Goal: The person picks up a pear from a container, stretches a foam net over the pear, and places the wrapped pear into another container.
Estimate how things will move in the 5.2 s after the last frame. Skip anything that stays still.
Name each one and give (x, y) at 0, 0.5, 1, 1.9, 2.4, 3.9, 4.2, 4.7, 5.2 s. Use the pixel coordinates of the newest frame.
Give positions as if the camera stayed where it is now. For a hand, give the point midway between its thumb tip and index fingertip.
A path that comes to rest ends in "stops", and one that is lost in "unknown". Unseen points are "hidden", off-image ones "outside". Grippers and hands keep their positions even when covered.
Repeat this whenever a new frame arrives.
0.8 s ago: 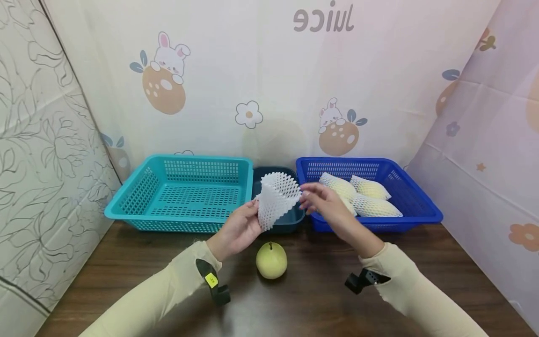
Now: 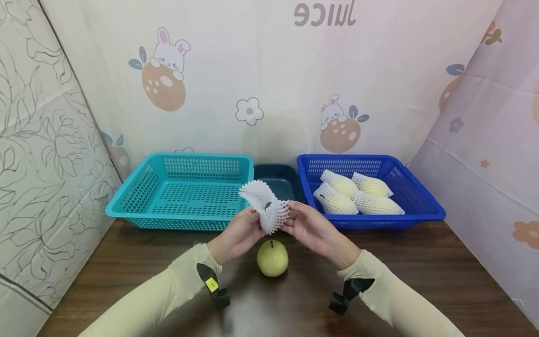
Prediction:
yellow-green pear: (272, 258) (272, 258) (272, 258) (272, 258) (272, 258) (275, 238) (275, 233) stops
white foam net sleeve: (268, 207) (278, 218) (275, 229) (273, 249) (275, 254) (277, 233) (276, 228) stops
left hand: (274, 206) (276, 210) (270, 219) (265, 239) (263, 243) (263, 226) stops
right hand: (292, 204) (293, 210) (295, 218) (295, 241) (298, 247) (298, 231) (296, 228) (292, 230) (285, 223)

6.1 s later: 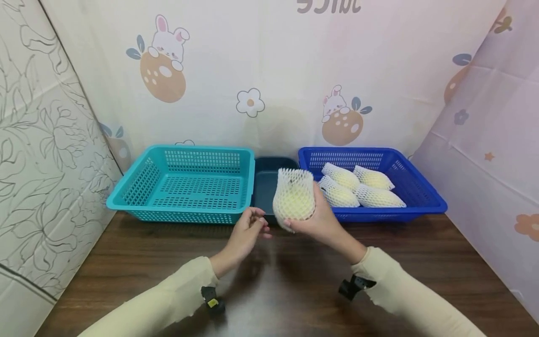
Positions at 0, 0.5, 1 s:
yellow-green pear: (294, 204) (347, 147) (374, 150)
white foam net sleeve: (294, 198) (347, 143) (373, 146)
left hand: (272, 216) (245, 208) (238, 215)
right hand: (302, 200) (356, 149) (384, 152)

